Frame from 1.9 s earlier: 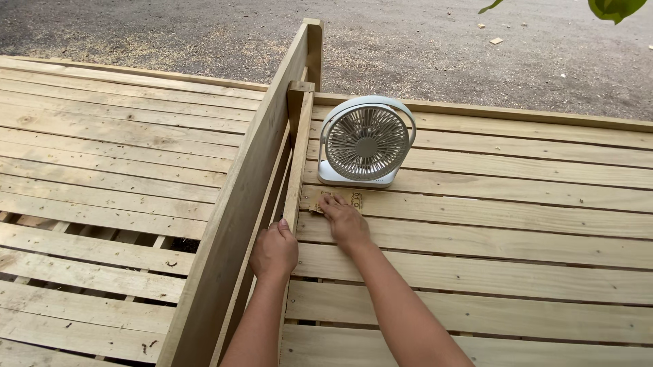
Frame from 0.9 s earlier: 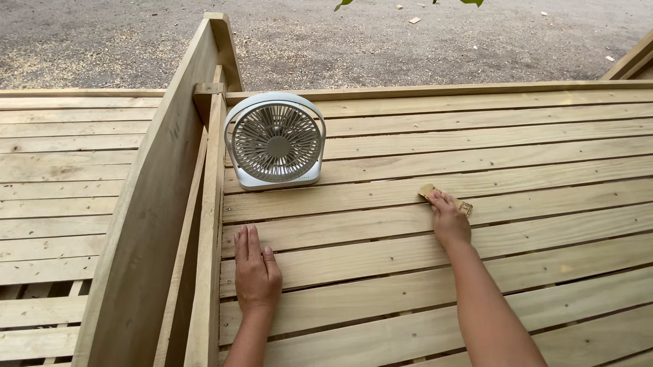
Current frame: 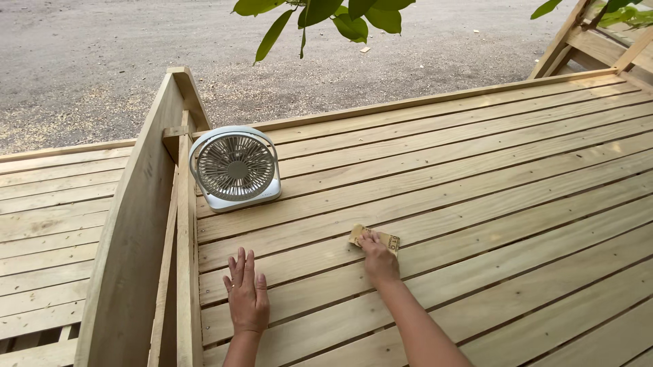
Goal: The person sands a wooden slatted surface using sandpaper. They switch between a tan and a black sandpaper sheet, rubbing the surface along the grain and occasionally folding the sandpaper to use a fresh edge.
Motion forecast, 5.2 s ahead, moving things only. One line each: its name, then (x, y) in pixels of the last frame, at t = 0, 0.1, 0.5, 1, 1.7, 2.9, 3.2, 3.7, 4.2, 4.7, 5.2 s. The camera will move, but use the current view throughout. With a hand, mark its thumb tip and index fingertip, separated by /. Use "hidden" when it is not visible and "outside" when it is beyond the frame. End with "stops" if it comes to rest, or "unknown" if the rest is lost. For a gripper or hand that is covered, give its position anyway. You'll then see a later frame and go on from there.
small folded tan-and-black sandpaper piece: (373, 240) (317, 268) (382, 300) outside (401, 364) (494, 303) (448, 341) (488, 333) (494, 322) (461, 333) (477, 304)
left hand: (260, 268)/(249, 245) (266, 284)/(255, 259) (277, 335)/(264, 307) (268, 354)/(279, 335) (333, 351)/(339, 333) outside outside outside outside/(445, 366) outside/(383, 354) (423, 317)/(398, 294)
right hand: (367, 242)/(358, 232) (313, 279)/(299, 266) (376, 308)/(362, 292) outside outside/(375, 357) (495, 309)/(499, 307) (449, 352)/(440, 334) (483, 353)/(470, 335) (487, 337)/(478, 320) (464, 346)/(450, 332) (478, 321)/(469, 302)

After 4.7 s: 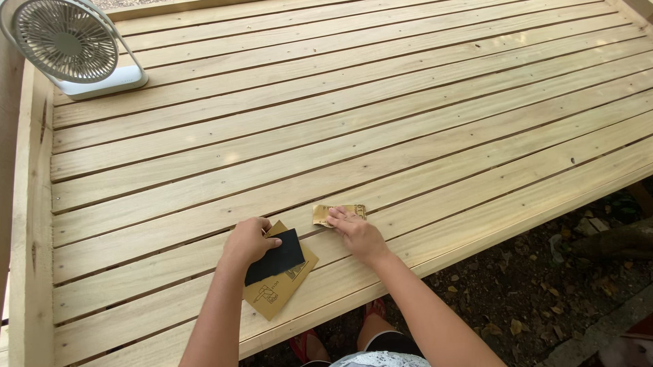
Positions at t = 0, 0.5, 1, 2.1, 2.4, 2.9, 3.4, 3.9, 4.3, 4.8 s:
small folded tan-and-black sandpaper piece: (339, 214) (360, 191) (346, 204) (360, 182) (360, 183) (367, 191) (348, 215) (294, 233) (300, 216) (301, 215)
stack of black and tan sandpaper sheets: (276, 267) (213, 273) stops
left hand: (279, 244)/(271, 234) (304, 201)/(284, 183) (288, 204)/(274, 186) (295, 207)/(278, 189) (295, 204)/(278, 188) (299, 201)/(280, 184) (295, 230)/(284, 212) (271, 238)/(261, 219) (292, 232)/(275, 219) (294, 227)/(291, 222)
right hand: (338, 224)/(330, 214) (358, 205)/(354, 190) (356, 215)/(338, 201) (355, 188)/(349, 175) (352, 192)/(348, 177) (361, 201)/(356, 185) (358, 230)/(338, 216) (295, 254)/(278, 243) (312, 220)/(299, 212) (312, 221)/(303, 215)

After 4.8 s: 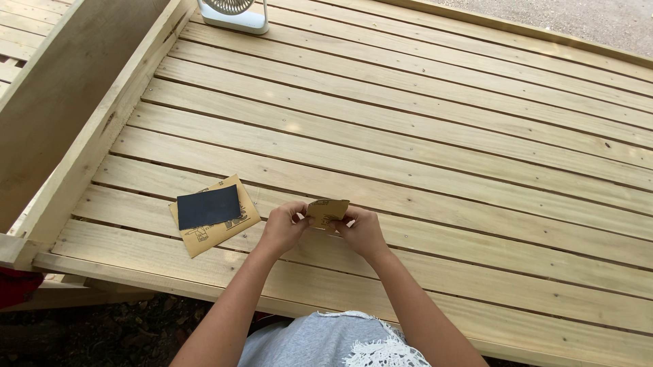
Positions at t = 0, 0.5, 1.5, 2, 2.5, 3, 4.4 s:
small folded tan-and-black sandpaper piece: (326, 212) (321, 223) (325, 224) (334, 195) (341, 220) (334, 230) (308, 221)
left hand: (314, 218)/(315, 212) (314, 229)/(311, 220) (323, 227)/(316, 221) (321, 194)/(323, 194) (314, 223)/(305, 214) (297, 219)/(303, 209) (269, 213)/(268, 190)
right hand: (333, 223)/(329, 212) (332, 231)/(333, 224) (328, 234)/(334, 229) (349, 192)/(346, 195) (341, 222)/(331, 208) (333, 232)/(333, 228) (306, 228)/(313, 220)

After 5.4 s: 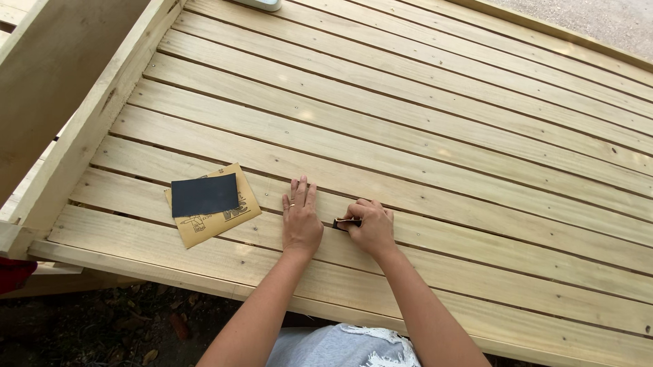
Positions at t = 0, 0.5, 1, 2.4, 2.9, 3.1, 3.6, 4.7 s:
small folded tan-and-black sandpaper piece: (347, 222) (338, 224) (336, 224) (357, 227) (380, 234) (365, 232) (376, 232) (398, 222)
left hand: (308, 210)/(311, 178) (304, 211)/(309, 179) (303, 212)/(307, 181) (308, 202)/(305, 177) (335, 217)/(335, 190) (337, 215)/(335, 189) (331, 213)/(331, 188) (322, 202)/(320, 178)
right hand: (342, 225)/(348, 224) (342, 224)/(342, 223) (341, 224)/(342, 224) (359, 229)/(363, 229) (372, 232)/(377, 233) (370, 230)/(372, 231) (376, 231)/(383, 234) (402, 213)/(409, 218)

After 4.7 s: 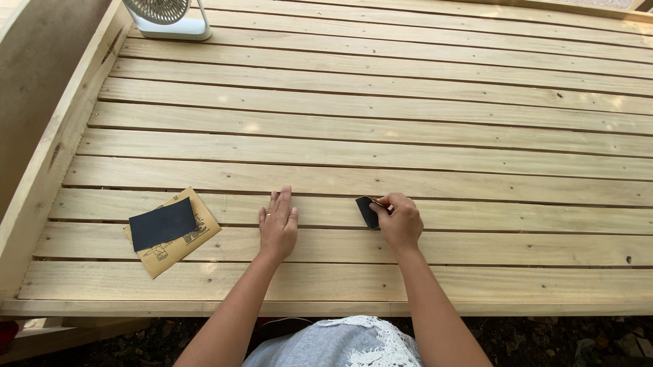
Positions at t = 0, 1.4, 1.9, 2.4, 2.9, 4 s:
small folded tan-and-black sandpaper piece: (370, 211) (356, 201) (356, 210) (360, 209) (362, 197) (301, 198)
left hand: (294, 209)/(288, 186) (300, 218)/(288, 227) (290, 217)/(286, 219) (286, 221)/(283, 222) (283, 232)/(285, 228) (289, 232)/(273, 200)
right hand: (372, 202)/(380, 204) (355, 198)/(361, 201) (354, 206)/(364, 211) (358, 205)/(368, 210) (365, 191)/(367, 194) (304, 198)/(307, 199)

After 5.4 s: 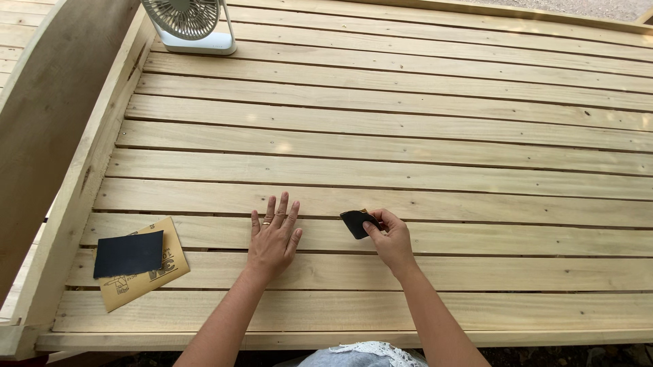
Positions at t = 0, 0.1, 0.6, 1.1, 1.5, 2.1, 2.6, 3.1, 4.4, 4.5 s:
small folded tan-and-black sandpaper piece: (359, 222) (348, 233) (311, 252) (300, 251) (290, 252) (309, 211) (296, 220) (295, 234) (284, 223) (294, 228)
left hand: (300, 229)/(296, 202) (282, 226)/(275, 199) (277, 234)/(270, 209) (289, 251)/(283, 248) (247, 235)/(250, 217) (252, 226)/(250, 208) (253, 224)/(250, 205) stops
right hand: (364, 222)/(363, 219) (351, 232)/(348, 226) (316, 250)/(311, 245) (303, 254)/(301, 242) (288, 256)/(293, 248) (305, 210)/(309, 207) (305, 226)/(299, 218) (287, 248)/(281, 228) (296, 237)/(279, 224) (298, 236)/(279, 223)

